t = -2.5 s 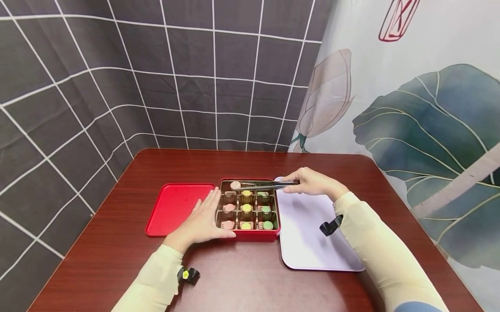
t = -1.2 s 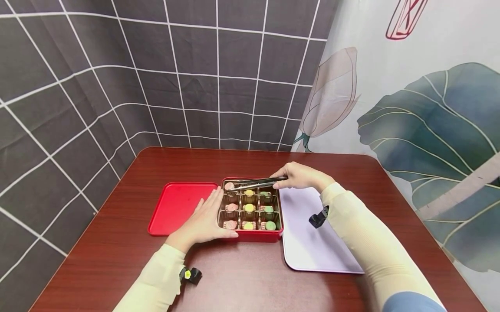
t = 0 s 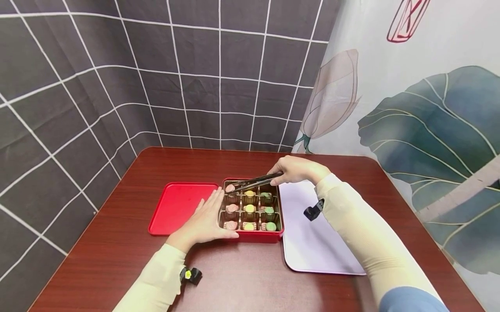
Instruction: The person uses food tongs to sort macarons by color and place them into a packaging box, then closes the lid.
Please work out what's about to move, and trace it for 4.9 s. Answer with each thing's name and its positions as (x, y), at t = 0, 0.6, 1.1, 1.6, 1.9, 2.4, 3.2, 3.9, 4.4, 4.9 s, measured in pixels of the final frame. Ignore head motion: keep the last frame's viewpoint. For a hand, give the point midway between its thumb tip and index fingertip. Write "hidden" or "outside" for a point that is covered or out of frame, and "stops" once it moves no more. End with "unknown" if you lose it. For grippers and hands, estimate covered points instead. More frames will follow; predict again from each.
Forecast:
metal food tongs: (257, 181) (256, 181) (256, 181) (268, 178) (289, 177) (334, 182) (370, 194) (375, 199) stops
right hand: (273, 184) (273, 184) (273, 184) (284, 181) (306, 182) (353, 195) (390, 207) stops

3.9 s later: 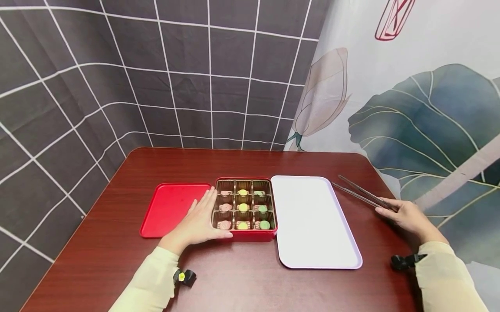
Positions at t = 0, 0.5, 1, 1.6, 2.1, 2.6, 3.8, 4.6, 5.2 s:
right hand: (382, 206) (381, 206) (382, 205) (380, 205) (381, 203) (376, 191) (261, 194) (181, 208) (175, 216)

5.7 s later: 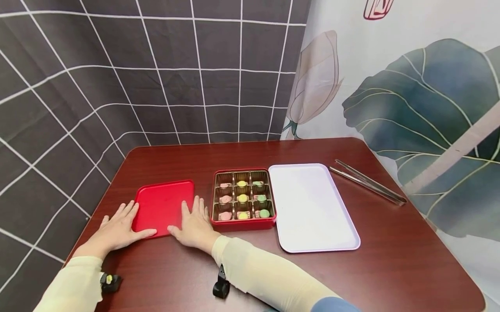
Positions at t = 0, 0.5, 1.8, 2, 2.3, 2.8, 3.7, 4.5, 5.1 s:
red square box lid: (163, 209) (161, 211) (157, 198) (156, 195) (156, 189) (178, 180) (230, 166) (254, 165) (246, 168)
left hand: (148, 218) (145, 220) (139, 205) (137, 202) (137, 196) (159, 189) (210, 182) (230, 176) (218, 164)
right hand: (178, 215) (178, 214) (180, 200) (179, 196) (181, 190) (201, 180) (258, 163) (288, 156) (282, 164)

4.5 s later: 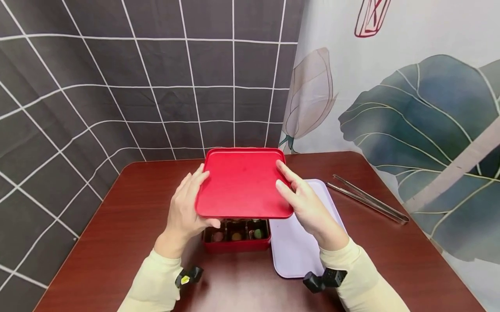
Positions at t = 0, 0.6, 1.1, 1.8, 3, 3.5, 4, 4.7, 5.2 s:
red square box lid: (245, 182) (235, 184) (240, 186) (238, 193) (237, 202) (236, 207) stops
left hand: (217, 194) (206, 182) (213, 192) (207, 190) (215, 186) (215, 191) (215, 192) (215, 193) (219, 190)
right hand: (279, 173) (272, 181) (275, 178) (275, 179) (263, 183) (260, 188) (258, 190) (255, 191) (257, 186)

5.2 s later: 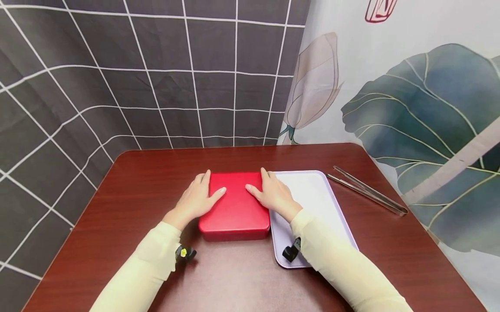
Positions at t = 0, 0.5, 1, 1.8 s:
left hand: (219, 182) (231, 174) (232, 175) (232, 178)
right hand: (258, 178) (245, 168) (243, 169) (243, 172)

